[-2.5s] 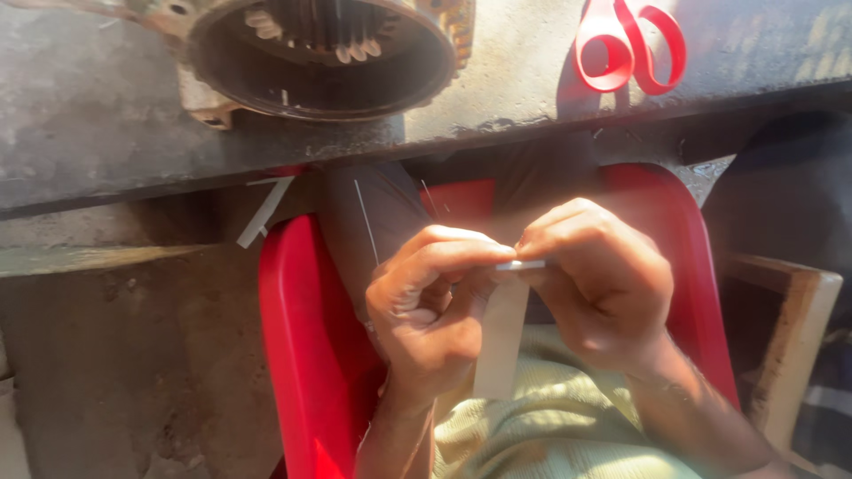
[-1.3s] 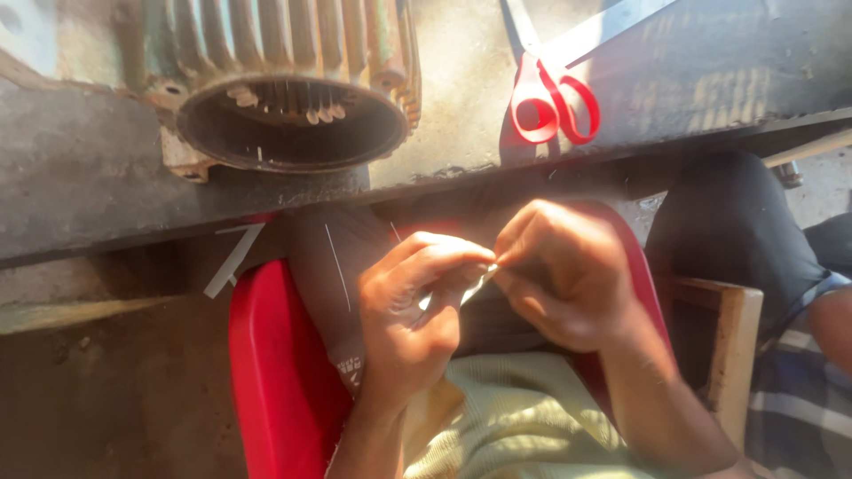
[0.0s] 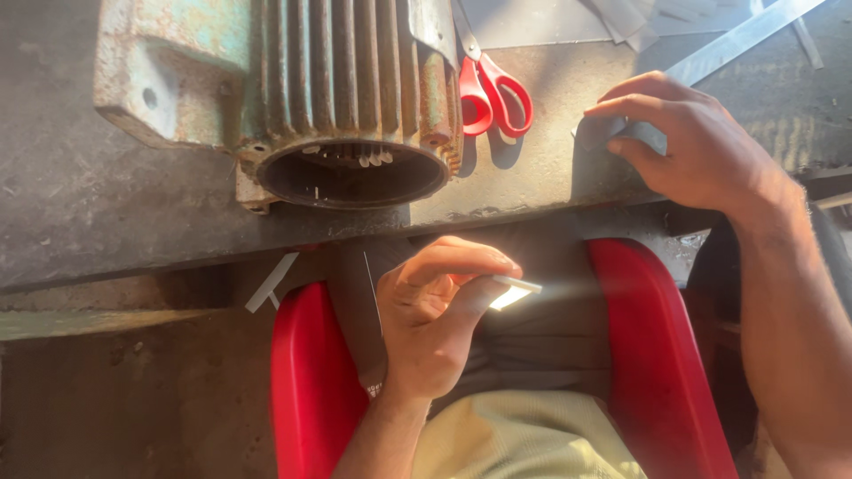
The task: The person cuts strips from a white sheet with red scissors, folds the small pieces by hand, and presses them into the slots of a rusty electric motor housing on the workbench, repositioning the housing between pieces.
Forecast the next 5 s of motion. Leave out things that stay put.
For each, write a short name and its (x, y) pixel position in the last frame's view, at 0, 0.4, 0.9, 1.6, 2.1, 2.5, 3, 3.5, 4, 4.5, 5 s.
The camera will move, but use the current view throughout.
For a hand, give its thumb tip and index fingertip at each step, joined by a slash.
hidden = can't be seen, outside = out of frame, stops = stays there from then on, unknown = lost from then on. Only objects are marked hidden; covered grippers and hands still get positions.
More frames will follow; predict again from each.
white paper strip: (514, 291) (474, 229) (498, 177) (496, 184) (507, 184) (501, 162) (500, 173) (485, 178) (483, 175) (494, 171) (500, 165)
steel ruler: (745, 36) (800, 12) (774, 53) (762, 57) (761, 58) (758, 61) (757, 60) (744, 54) (731, 48) (772, 67) (782, 46)
left hand: (501, 280)/(501, 267) (519, 249)/(537, 235) (554, 206)/(563, 183) (548, 215)/(564, 174) (546, 210)/(559, 184) (548, 198)/(556, 178) (539, 212)/(563, 166) (533, 202)/(542, 180) (531, 209)/(539, 184) (536, 196)/(543, 180) (541, 204)/(561, 162)
right hand: (615, 148)/(593, 112) (618, 145)/(596, 121) (609, 164)/(605, 148) (601, 149)/(600, 141) (595, 149)/(596, 137) (597, 148)/(598, 138) (596, 152)/(580, 143) (581, 131)/(571, 133) (562, 137)/(559, 133) (592, 162)/(571, 156) (597, 137)/(591, 132)

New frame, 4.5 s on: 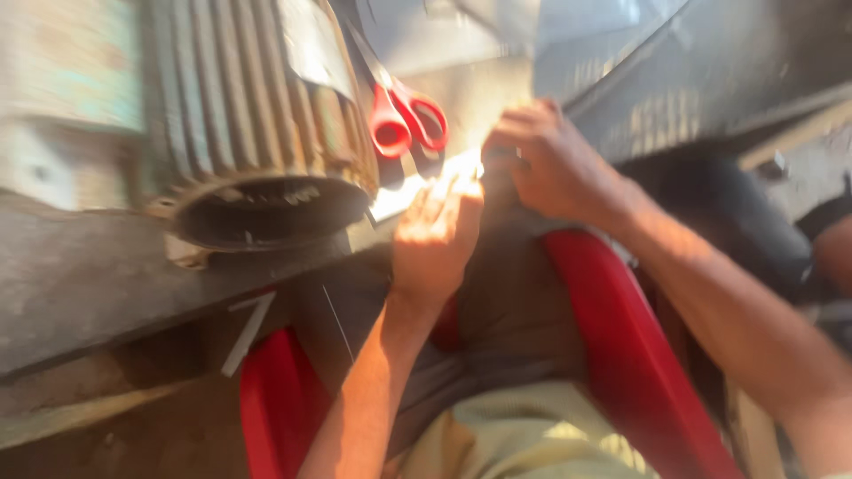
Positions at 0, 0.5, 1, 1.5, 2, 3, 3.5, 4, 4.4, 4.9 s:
white paper strip: (423, 186) (428, 180) (455, 182) (466, 174) (442, 178) (432, 182) (434, 184) (430, 185) (429, 184) (435, 180)
steel ruler: (628, 56) (637, 36) (633, 41) (629, 45) (620, 51) (603, 65) (618, 56) (582, 94) (597, 79) (592, 68)
left hand: (467, 202)/(469, 186) (474, 209)/(482, 167) (500, 245)/(509, 233) (426, 213)/(440, 202) (532, 230)/(496, 148) (473, 215)/(487, 171) (469, 208)/(491, 162) (472, 201)/(476, 184) (472, 198)/(474, 179) (471, 207)/(474, 180)
right hand: (511, 162)/(490, 160) (511, 139)/(505, 136) (507, 143)/(503, 135) (508, 142)/(505, 134) (521, 139)/(509, 129) (510, 140)/(509, 135) (515, 150)/(508, 146) (511, 139)/(505, 141) (509, 136)/(500, 136) (496, 135)/(496, 134)

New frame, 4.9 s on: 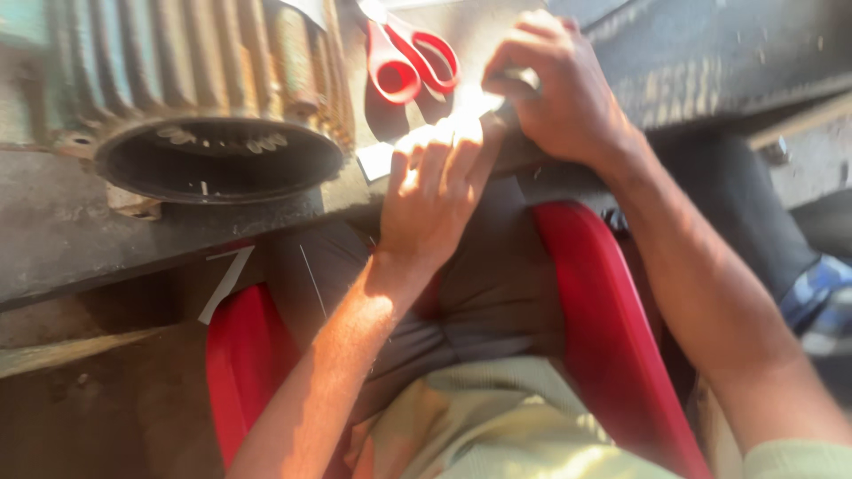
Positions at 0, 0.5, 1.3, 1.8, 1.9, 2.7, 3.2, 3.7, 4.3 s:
white paper strip: (426, 137) (427, 140) (415, 140) (422, 141) (423, 141) (497, 217) (457, 267) (447, 293) (473, 309)
steel ruler: (619, 16) (595, 33) (593, 34) (592, 34) (592, 34) (554, 1) stops
left hand: (463, 170)/(469, 140) (457, 162)/(484, 119) (459, 167)/(470, 145) (469, 165)/(483, 129) (470, 173)/(479, 139) (492, 232)/(475, 234) (434, 283)/(427, 272) (438, 318)/(445, 291) (427, 325)/(436, 309)
right hand: (498, 90)/(498, 88) (505, 91)/(502, 91) (524, 112)/(508, 110) (519, 103)/(509, 100) (508, 104)/(507, 100) (509, 184)/(499, 181) (459, 274)/(469, 259) (463, 316)/(460, 298) (449, 333)/(443, 295)

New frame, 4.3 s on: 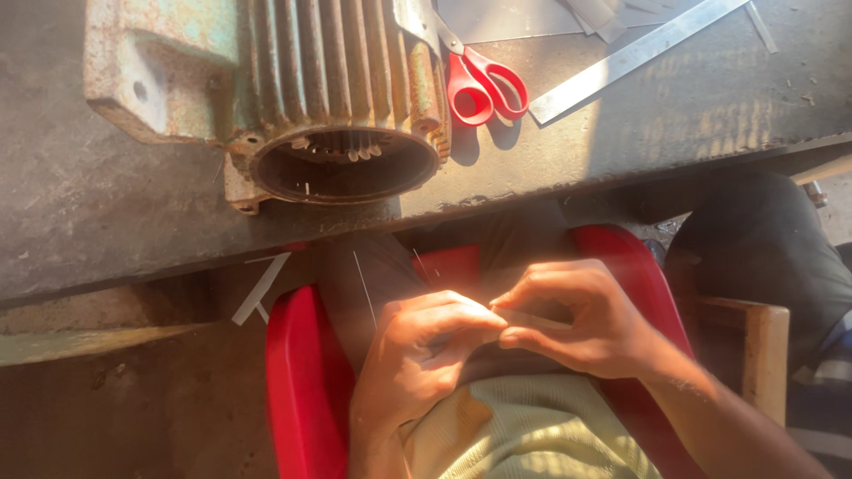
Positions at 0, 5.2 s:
white paper strip: (530, 321) (483, 124)
right hand: (503, 342)/(499, 306) (476, 117)/(464, 116)

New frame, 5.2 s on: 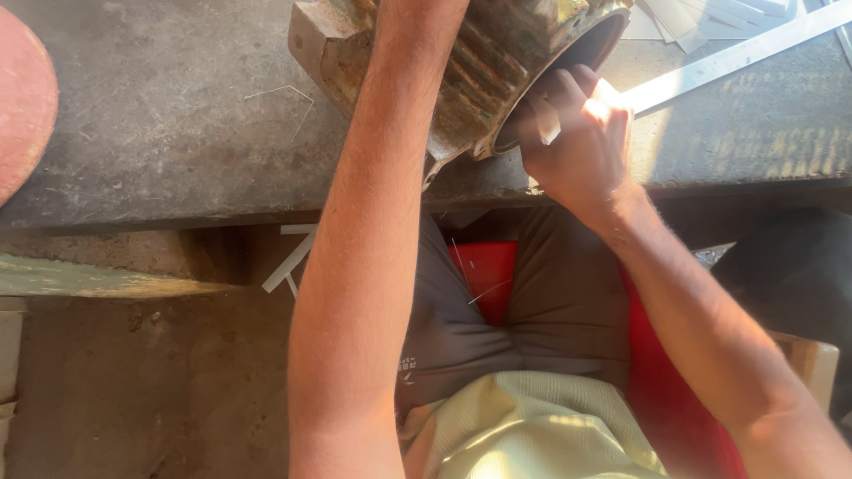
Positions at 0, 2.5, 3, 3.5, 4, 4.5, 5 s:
white paper strip: (547, 122) (495, 192) (501, 179) (507, 166) (535, 241) (543, 256) (538, 278)
right hand: (541, 115)/(530, 112) (494, 154)/(510, 120) (502, 140)/(508, 123) (520, 209)/(534, 152) (534, 219)/(544, 220) (511, 258)/(530, 231) (510, 290)/(508, 246)

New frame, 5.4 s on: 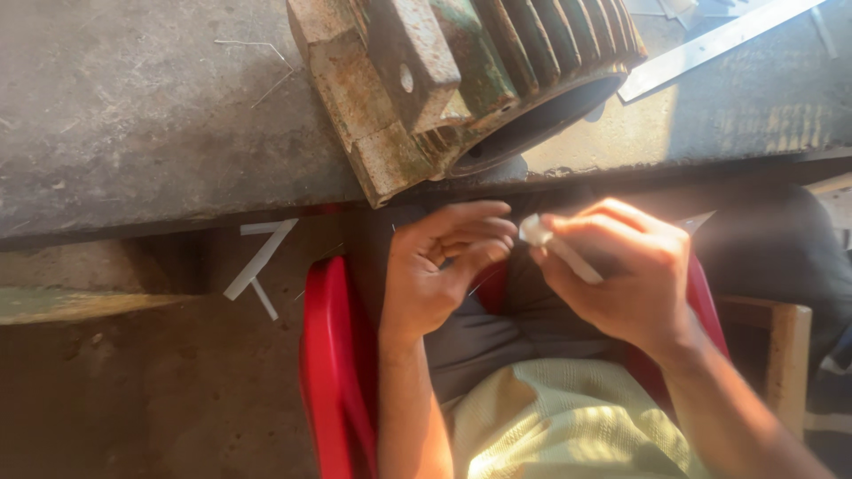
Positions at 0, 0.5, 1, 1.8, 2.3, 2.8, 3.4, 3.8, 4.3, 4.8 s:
white paper strip: (559, 247) (563, 153) (562, 154) (571, 133) (560, 134) (567, 129) (575, 114) (570, 129) (557, 133) (580, 116)
left hand: (503, 246)/(503, 211) (539, 216)/(516, 137) (541, 202)/(518, 126) (540, 189)/(512, 126) (537, 189)/(517, 136) (527, 187)/(516, 140) (524, 187)/(514, 142) (528, 185)/(516, 145) (526, 185)/(510, 142) (525, 188)/(509, 145)
right hand: (542, 241)/(550, 226) (537, 134)/(542, 123) (537, 132)/(541, 130) (552, 115)/(552, 132) (550, 111)/(546, 108) (552, 116)/(546, 123) (570, 108)/(563, 107) (561, 111)/(562, 100) (546, 115)/(541, 110) (590, 111)/(584, 104)

